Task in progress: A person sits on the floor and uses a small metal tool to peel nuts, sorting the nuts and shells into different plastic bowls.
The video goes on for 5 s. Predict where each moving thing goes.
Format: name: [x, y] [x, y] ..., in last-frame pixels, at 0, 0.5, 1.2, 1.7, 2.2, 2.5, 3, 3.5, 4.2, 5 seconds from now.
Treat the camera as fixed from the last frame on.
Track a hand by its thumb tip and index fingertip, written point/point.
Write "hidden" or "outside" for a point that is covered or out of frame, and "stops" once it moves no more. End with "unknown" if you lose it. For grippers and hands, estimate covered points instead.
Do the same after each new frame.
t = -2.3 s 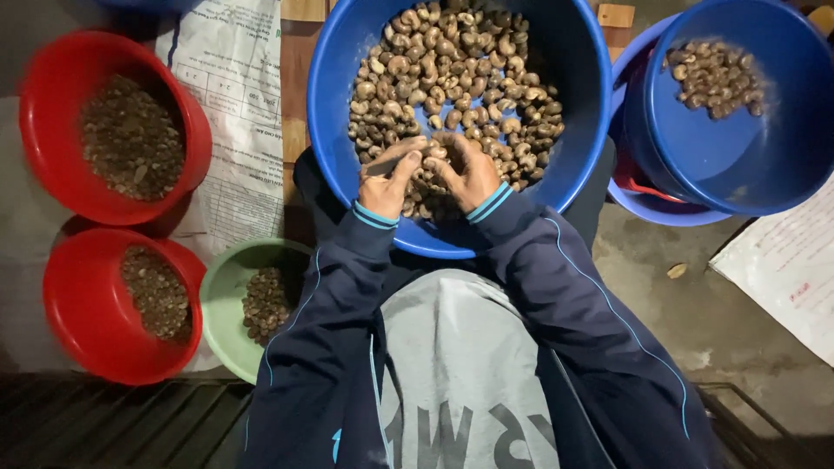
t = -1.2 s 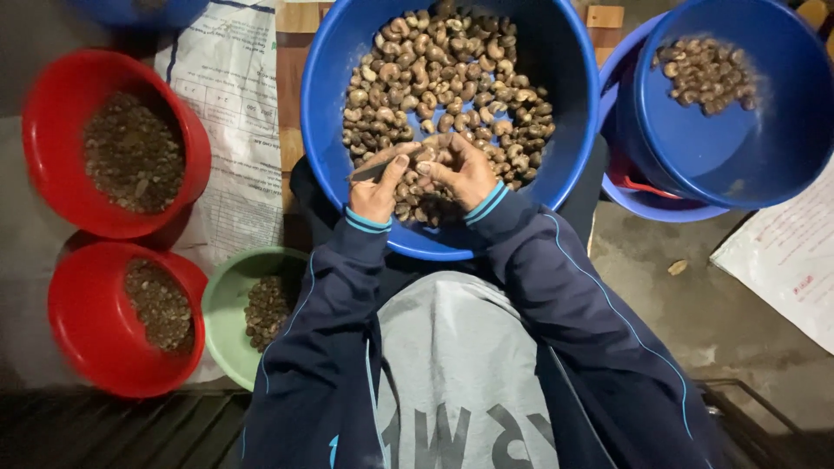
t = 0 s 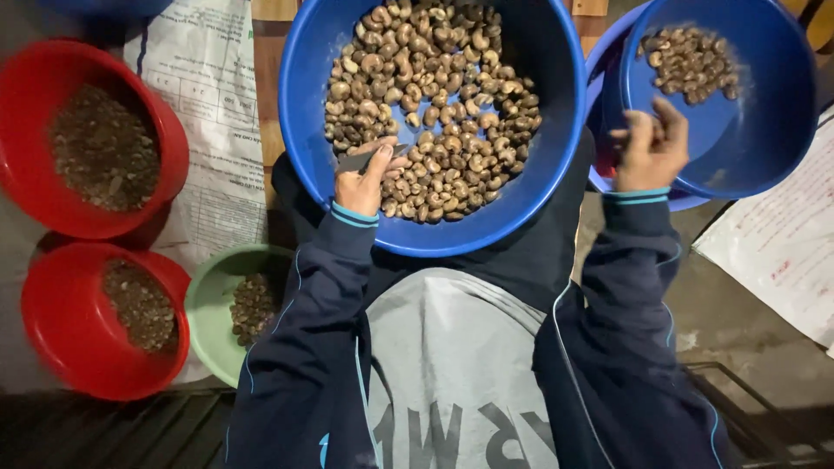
right hand: [641, 119]/[658, 101] [472, 155]/[471, 137] [417, 150]/[415, 131] [419, 141]/[410, 132] [411, 156]/[414, 140] [413, 151]/[420, 122] [410, 163]/[416, 131] [419, 159]/[410, 135] [411, 163]/[415, 143] [411, 158]/[412, 136]

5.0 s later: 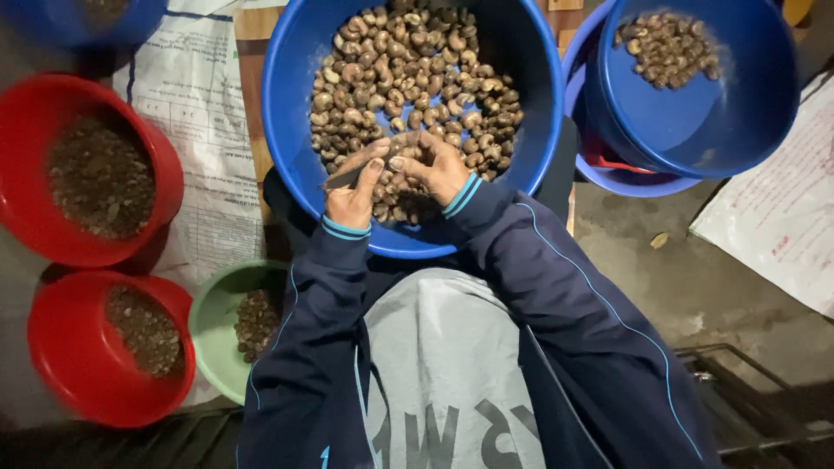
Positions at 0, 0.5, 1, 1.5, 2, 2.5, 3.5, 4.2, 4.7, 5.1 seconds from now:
cashew nut: [392, 156] [602, 77] hidden hidden hidden hidden hidden hidden hidden hidden
right hand: [397, 162]/[398, 140] [600, 78]/[626, 61] [655, 123]/[676, 112] [438, 150]/[434, 135] [407, 157]/[402, 149] [409, 151]/[393, 139] [395, 173]/[402, 150] [395, 175]/[401, 155] [398, 167]/[398, 150] [399, 167]/[398, 146]

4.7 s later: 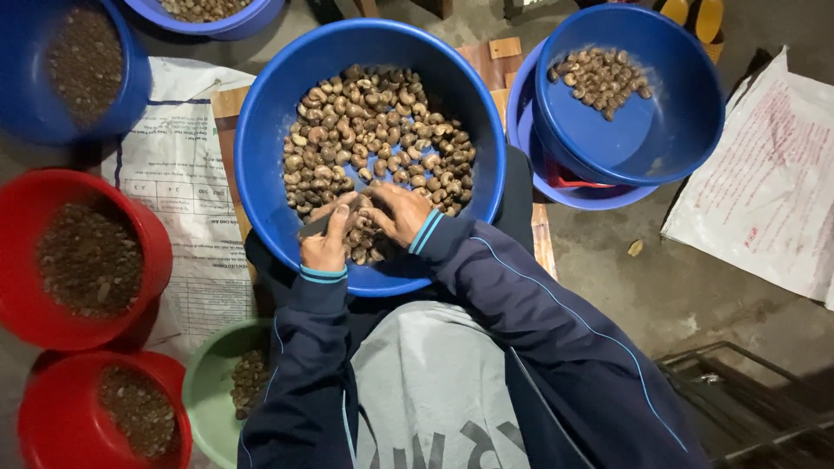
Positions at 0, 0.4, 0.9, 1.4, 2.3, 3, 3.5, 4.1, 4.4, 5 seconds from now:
small metal peeling knife: [325, 223] [325, 223] [322, 223] [321, 223] [321, 222] [324, 216] [319, 220] [317, 217] [318, 215] [319, 206]
cashew nut: [364, 203] [363, 201] [363, 202] [362, 202] [364, 204] [369, 200] [561, 114] hidden hidden hidden
right hand: [366, 208]/[365, 192] [366, 208]/[363, 188] [362, 213]/[365, 191] [359, 213]/[371, 191] [361, 214]/[372, 193] [361, 211]/[378, 196] [542, 106]/[561, 97] [590, 132]/[613, 130] [521, 120]/[521, 107] [391, 221]/[389, 208]

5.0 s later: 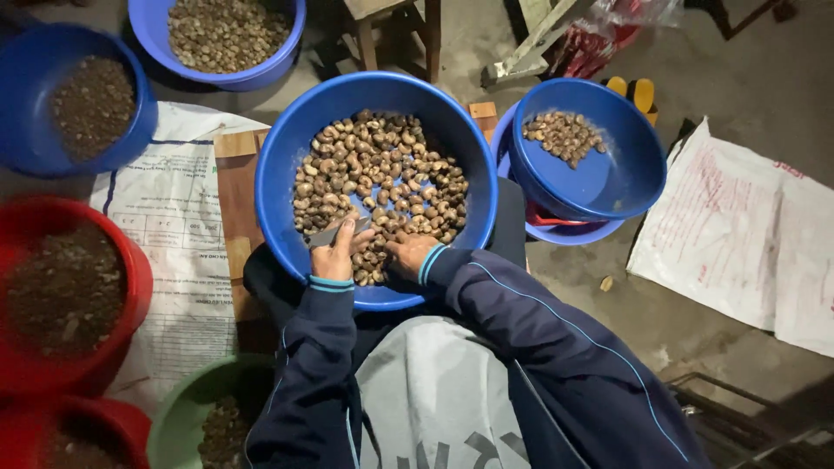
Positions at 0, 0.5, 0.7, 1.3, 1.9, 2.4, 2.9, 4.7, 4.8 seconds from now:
large blue basin of cashews: [377, 190] [377, 190] [377, 190] [377, 190] [377, 190] [377, 190] [377, 190] [390, 231] [399, 250]
small metal peeling knife: [334, 234] [337, 232] [340, 237] [360, 239] [348, 230] [341, 221] [301, 229] [247, 287] [239, 290]
cashew nut: hidden hidden hidden [388, 227] [381, 220] [376, 213] hidden hidden hidden
left hand: [351, 223]/[356, 216] [354, 221]/[358, 213] [355, 223]/[360, 215] [381, 226]/[379, 220] [374, 218]/[369, 216] [365, 211]/[363, 206] [324, 214]/[325, 205] [238, 289]/[246, 273] [231, 284]/[239, 271]
right hand: [393, 260]/[391, 249] [395, 266]/[386, 240] [390, 241]/[393, 226] [386, 227]/[388, 214] [377, 227]/[386, 213] [378, 219]/[379, 203] [439, 184]/[443, 169] unknown

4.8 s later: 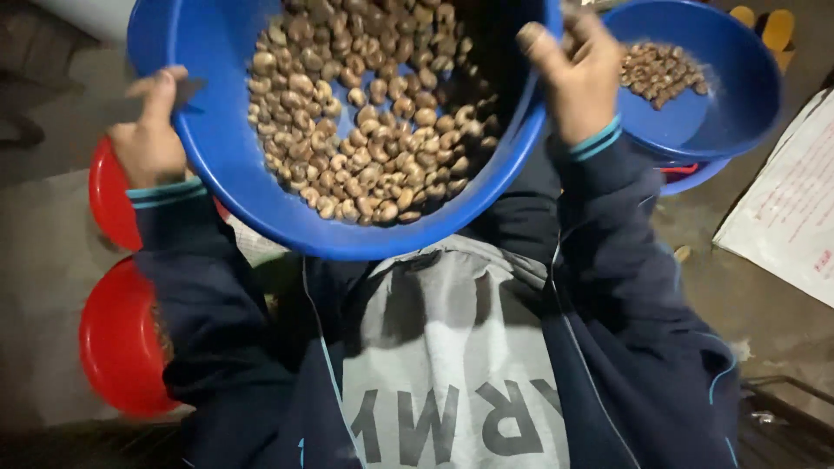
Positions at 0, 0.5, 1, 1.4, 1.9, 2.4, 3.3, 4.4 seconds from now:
large blue basin of cashews: [362, 72] [311, 99] [300, 122] [313, 137] [322, 91] [357, 63] [326, 43] [327, 54]
small metal peeling knife: [176, 94] [139, 138] [139, 167] [147, 165] [152, 131] [130, 81] [85, 60] outside
yellow perforated plastic stool: hidden [452, 6] [442, 44] [427, 19] outside hidden hidden hidden
left hand: [160, 79]/[179, 75] [161, 116]/[160, 109] [158, 141]/[159, 135] [166, 135]/[168, 132] [171, 107]/[172, 103] [153, 53]/[162, 47] [106, 33]/[120, 27] outside
right hand: [531, 36]/[539, 21] [479, 49]/[469, 40] [450, 37]/[472, 46] [454, 8]/[473, 16] outside [514, 13]/outside [510, 6]/outside [370, 17]/outside

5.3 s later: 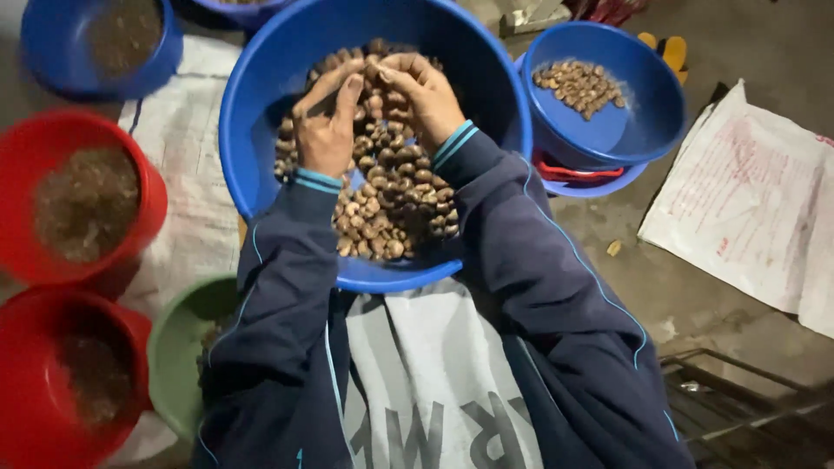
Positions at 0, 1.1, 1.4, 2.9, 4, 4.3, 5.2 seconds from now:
small metal peeling knife: [326, 103] [317, 99] [310, 94] [305, 100] [330, 104] [335, 107] [326, 103]
cashew nut: [371, 65] [372, 85] [373, 77] hidden hidden hidden hidden
cashew nut: hidden hidden hidden hidden [385, 91] [381, 83] [368, 88]
left hand: [354, 83]/[357, 70] [355, 89]/[356, 74] [342, 79]/[346, 67] [327, 83]/[328, 71] [356, 85]/[364, 76] [365, 91]/[373, 77] [356, 84]/[361, 75]
right hand: [387, 76]/[383, 68] [375, 98]/[373, 73] [388, 79]/[376, 79] [369, 164]/[357, 145] [390, 89]/[385, 76] [388, 86]/[385, 65] [378, 86]/[370, 82]

